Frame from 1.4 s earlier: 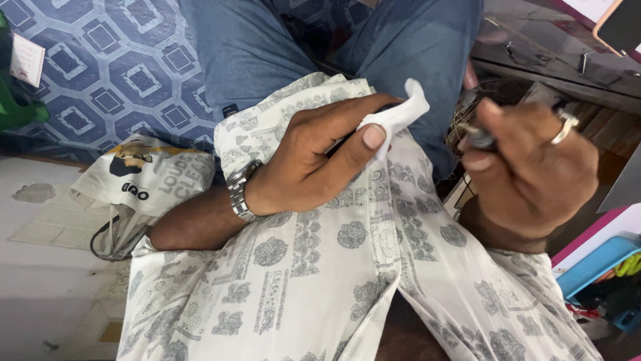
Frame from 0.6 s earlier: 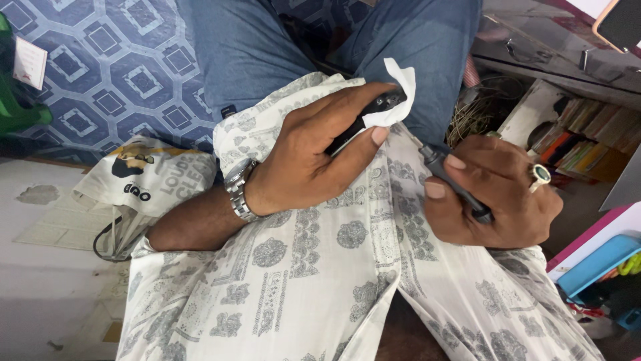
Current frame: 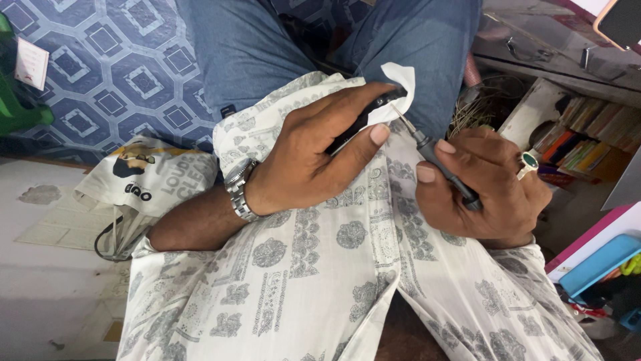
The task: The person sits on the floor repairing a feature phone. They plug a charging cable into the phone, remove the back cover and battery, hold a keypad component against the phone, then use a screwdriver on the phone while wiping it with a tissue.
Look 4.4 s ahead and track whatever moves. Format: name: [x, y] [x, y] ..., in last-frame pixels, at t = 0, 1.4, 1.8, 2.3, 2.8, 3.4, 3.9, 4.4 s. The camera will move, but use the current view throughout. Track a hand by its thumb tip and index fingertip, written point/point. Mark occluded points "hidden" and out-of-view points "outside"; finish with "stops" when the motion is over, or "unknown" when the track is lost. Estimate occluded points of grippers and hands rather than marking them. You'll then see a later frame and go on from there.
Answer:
black phone: [365, 116] [384, 104] [384, 102] [384, 102] [388, 101] [390, 104] [382, 101] [367, 117]
white tissue: [400, 97] [402, 90] [401, 87] [401, 88] [406, 88] [407, 93] [401, 90] [404, 120]
gray precision screwdriver: [439, 162] [438, 156] [442, 148] [439, 151] [443, 150] [445, 152] [441, 148] [459, 114]
left hand: [383, 135]/[386, 94] [385, 131]/[393, 79] [388, 126]/[397, 72] [388, 127]/[399, 74] [391, 127]/[402, 73] [393, 128]/[405, 73] [387, 121]/[392, 68] [381, 145]/[395, 79]
right hand: [423, 162]/[448, 151] [412, 150]/[447, 138] [427, 137]/[447, 128] [411, 145]/[447, 129] [415, 144]/[451, 129] [414, 142]/[451, 127] [422, 144]/[453, 129] [426, 126]/[442, 87]

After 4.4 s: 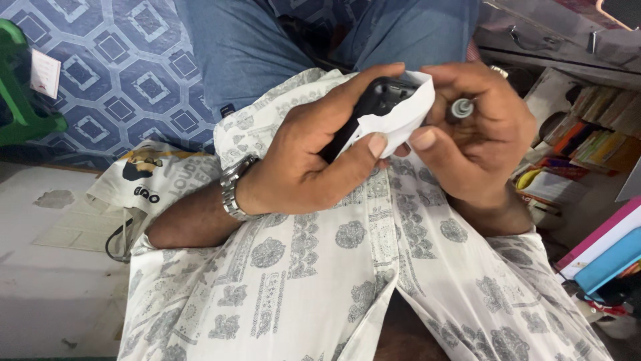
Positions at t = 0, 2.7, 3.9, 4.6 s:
black phone: [365, 112] [330, 74] [328, 60] [320, 74]
white tissue: [403, 116] [345, 44] [349, 42] [338, 58]
gray precision screwdriver: [461, 109] outside [427, 106] [418, 114]
left hand: [379, 141]/[392, 72] [343, 71]/[362, 56] [351, 79]/[350, 68] [334, 95]/[328, 83]
right hand: [427, 123]/[443, 82] outside [410, 119]/[411, 86] [402, 127]/[398, 96]

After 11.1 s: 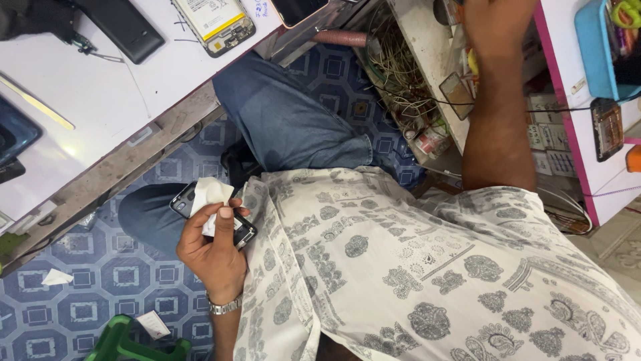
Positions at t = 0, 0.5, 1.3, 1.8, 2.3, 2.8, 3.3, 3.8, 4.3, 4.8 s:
white tissue: [211, 196] [210, 195] [217, 206] [212, 207] [219, 206] [226, 201] [228, 200] [226, 200] [224, 203] [208, 208]
gray precision screwdriver: hidden [439, 12] [265, 186] [268, 191] [271, 191] [275, 187] [275, 188] [272, 187] [276, 185] [275, 177]
left hand: [227, 209]/[223, 203] [225, 209]/[222, 203] [237, 220]/[234, 212] [233, 218]/[229, 212] [240, 219]/[237, 213] [244, 217]/[240, 210] [244, 217]/[241, 209] [243, 215]/[239, 208] [245, 214]/[241, 207] [236, 218]/[230, 211]

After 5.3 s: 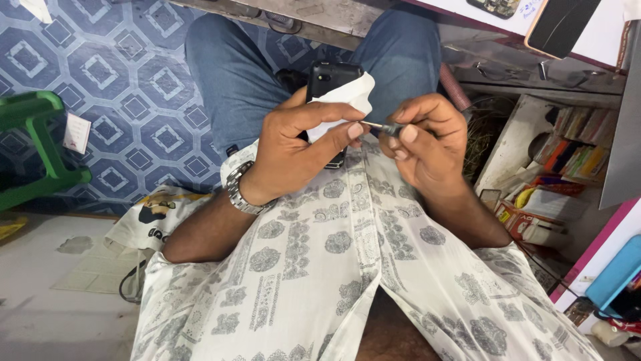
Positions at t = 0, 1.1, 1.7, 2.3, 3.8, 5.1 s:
black phone: [330, 108] [326, 131] [334, 138] [338, 138] [327, 134] [333, 141]
white tissue: [346, 98] [338, 146] [341, 152] [345, 154] [341, 152] [342, 161]
gray precision screwdriver: [396, 129] [431, 166] [427, 166] [423, 165] [412, 151] [412, 158]
left hand: [357, 133]/[361, 118] [346, 150]/[332, 83] [348, 150]/[350, 97] [348, 153]/[353, 106] [342, 157]/[343, 105] [346, 159]/[352, 108]
right hand: [412, 128]/[405, 120] [429, 178]/[457, 153] [422, 179]/[450, 158] [428, 177]/[445, 160] [396, 151]/[411, 134] [395, 152]/[417, 140]

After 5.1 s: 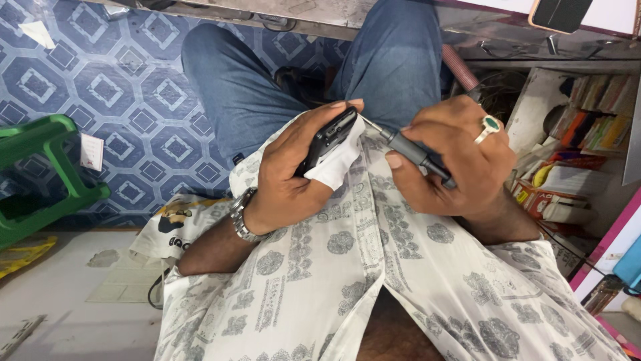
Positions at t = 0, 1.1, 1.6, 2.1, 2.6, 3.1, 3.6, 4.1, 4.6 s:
black phone: [327, 140] [328, 142] [328, 141] [327, 142] [329, 143] [330, 141] [329, 141] [315, 129] [306, 140]
white tissue: [339, 160] [339, 161] [339, 161] [338, 162] [338, 163] [337, 163] [336, 162] [328, 154] [313, 164]
gray precision screwdriver: [411, 151] [413, 152] [410, 152] [408, 153] [407, 155] [405, 152] [403, 151] [451, 165] [436, 177]
left hand: [343, 158]/[343, 105] [345, 158]/[346, 106] [342, 158]/[345, 108] [342, 157]/[344, 110] [342, 158]/[344, 110] [341, 158]/[344, 110] [340, 157]/[342, 109] [337, 152]/[317, 86] [327, 154]/[288, 63]
right hand: [393, 147]/[414, 132] [392, 143]/[408, 132] [390, 150]/[409, 136] [386, 145]/[405, 139] [385, 149]/[408, 140] [387, 147]/[406, 140] [385, 144]/[403, 140] [437, 160]/[458, 148] [413, 176]/[435, 152]

